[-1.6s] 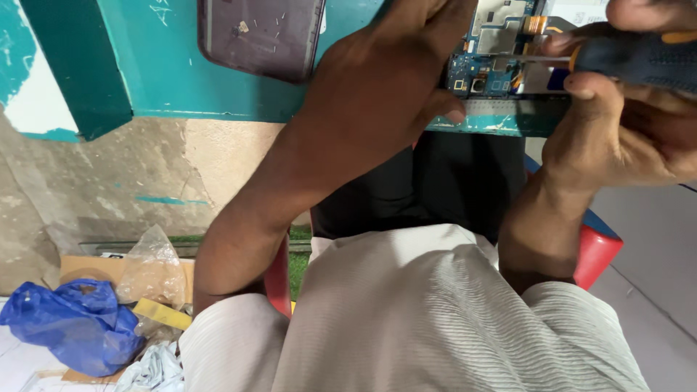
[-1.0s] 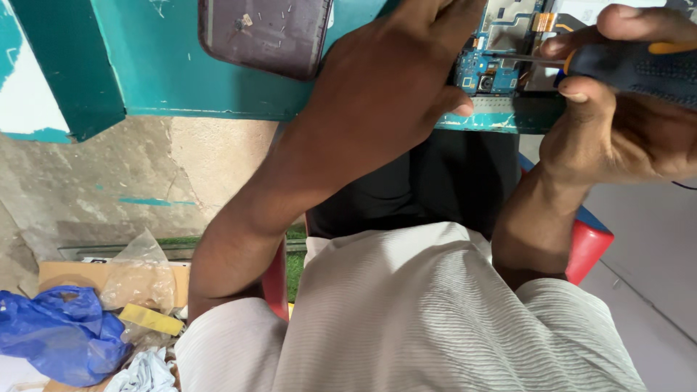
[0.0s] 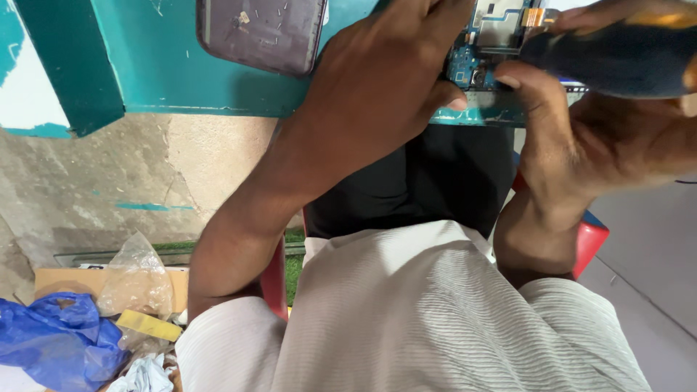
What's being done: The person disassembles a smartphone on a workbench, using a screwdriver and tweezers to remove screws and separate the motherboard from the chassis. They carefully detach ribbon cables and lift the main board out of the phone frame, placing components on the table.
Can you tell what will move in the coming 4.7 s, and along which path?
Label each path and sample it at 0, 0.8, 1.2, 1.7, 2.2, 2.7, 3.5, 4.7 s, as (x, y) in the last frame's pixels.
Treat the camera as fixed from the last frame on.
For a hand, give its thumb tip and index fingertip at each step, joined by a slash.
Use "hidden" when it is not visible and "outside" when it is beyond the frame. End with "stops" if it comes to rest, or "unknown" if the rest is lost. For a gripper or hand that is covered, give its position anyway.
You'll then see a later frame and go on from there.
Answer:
dark blue and orange screwdriver: (572, 56) (499, 134) (447, 94) (442, 73) (534, 10) outside hidden (587, 1)
left hand: (459, 106)/outside (448, 151)/(452, 49) (439, 136)/(440, 93) (421, 76)/(420, 64) (478, 41)/(472, 21) outside outside (467, 31)/outside
right hand: (510, 55)/(625, 32) (478, 124)/(533, 114) (461, 105)/(476, 78) (441, 92)/(444, 43) (514, 35)/outside (570, 15)/outside unknown

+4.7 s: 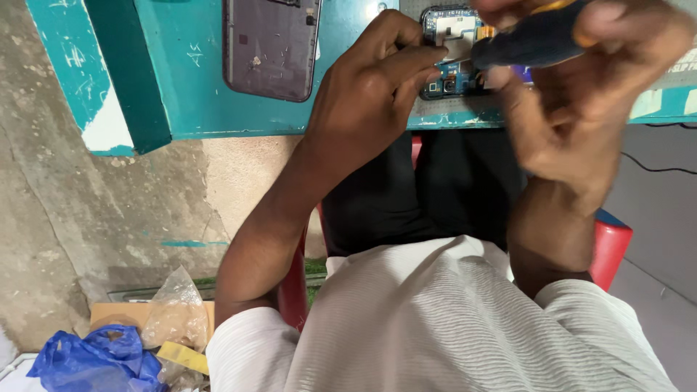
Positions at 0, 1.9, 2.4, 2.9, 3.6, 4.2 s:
dark blue and orange screwdriver: (512, 46) hidden (616, 69) (612, 68) (657, 64) (635, 80)
left hand: (437, 76)/(443, 52) (426, 55)/(423, 44) (416, 26)/(415, 26) (381, 4)/(396, 5) (394, 42)/(402, 32) (516, 322)/(565, 304)

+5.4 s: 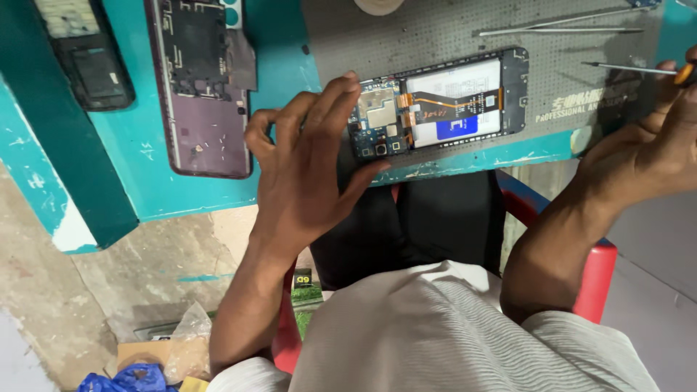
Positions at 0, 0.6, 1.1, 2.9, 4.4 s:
dark blue and orange screwdriver: (682, 74) outside hidden hidden hidden
opened smartphone with exposed motherboard and battery: (438, 107) (438, 107) (438, 107) (438, 107) (458, 111)
left hand: (386, 170)/(349, 90) (391, 159)/(356, 89) (383, 155)/(344, 92) (365, 165)/(348, 102) (374, 154)/(345, 114)
right hand: outside/(690, 63) outside outside (649, 110)/(644, 101) (533, 122)/(563, 91)

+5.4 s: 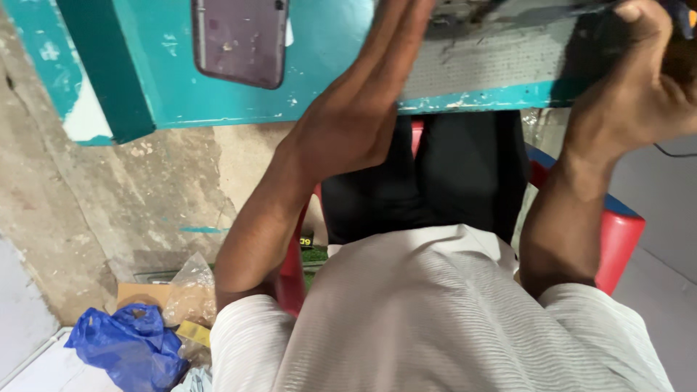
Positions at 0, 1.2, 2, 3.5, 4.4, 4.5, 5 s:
dark blue and orange screwdriver: (684, 15) (684, 15) (684, 15) (684, 15) (683, 29) (671, 26) (683, 17)
opened smartphone with exposed motherboard and battery: (512, 9) (483, 28) (488, 14) (283, 53) (296, 75) (291, 71) (275, 68)
left hand: (361, 97)/(404, 17) (344, 100)/(376, 5) (367, 68)/outside (174, 27)/outside (206, 32)/(327, 37) (203, 31)/(322, 35) (188, 29)/(303, 18)
right hand: (640, 5)/outside (569, 29)/(606, 27) (557, 35)/outside (584, 94)/(588, 92) (657, 67)/outside (670, 78)/(695, 47) outside/(681, 49)

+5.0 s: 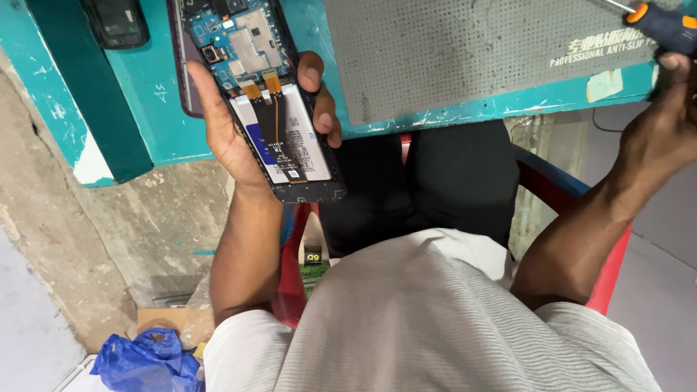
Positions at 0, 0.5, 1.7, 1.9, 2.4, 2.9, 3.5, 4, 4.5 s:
dark blue and orange screwdriver: (656, 22) (662, 18) outside outside (659, 65) (639, 66) (610, 83) (576, 63) (591, 56)
opened smartphone with exposed motherboard and battery: (265, 98) (280, 85) (250, 113) (252, 111) (249, 111) (282, 101) (275, 107) (245, 102) (266, 105)
left hand: (186, 70)/(286, 54) (204, 56)/(294, 38) (168, 90)/(279, 88) (168, 94)/(271, 78) (165, 97)/(263, 70) (201, 80)/(299, 62) (191, 86)/(290, 75) (163, 111)/(230, 50) (176, 104)/(258, 48)
right hand: (677, 64)/(659, 51) (678, 58)/outside outside outside (659, 61)/(687, 50) (641, 82)/(661, 56) (613, 89)/(638, 70) (596, 83)/(624, 66) (613, 74)/(635, 57)

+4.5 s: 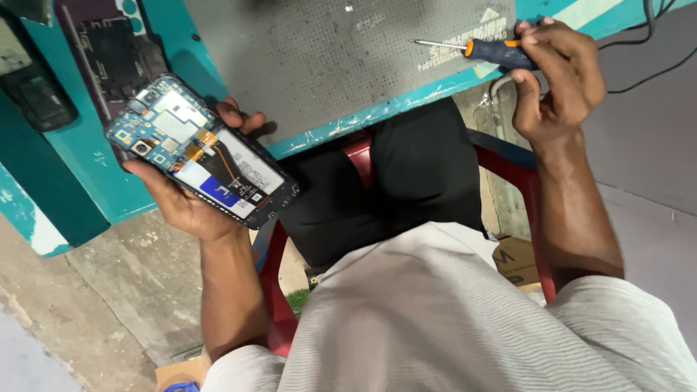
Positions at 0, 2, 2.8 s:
dark blue and orange screwdriver: (482, 50) hidden outside
opened smartphone with exposed motherboard and battery: (205, 155) (241, 164) (239, 171)
left hand: (121, 173)/(187, 109) (176, 162)/(258, 125) (180, 167)/(267, 143)

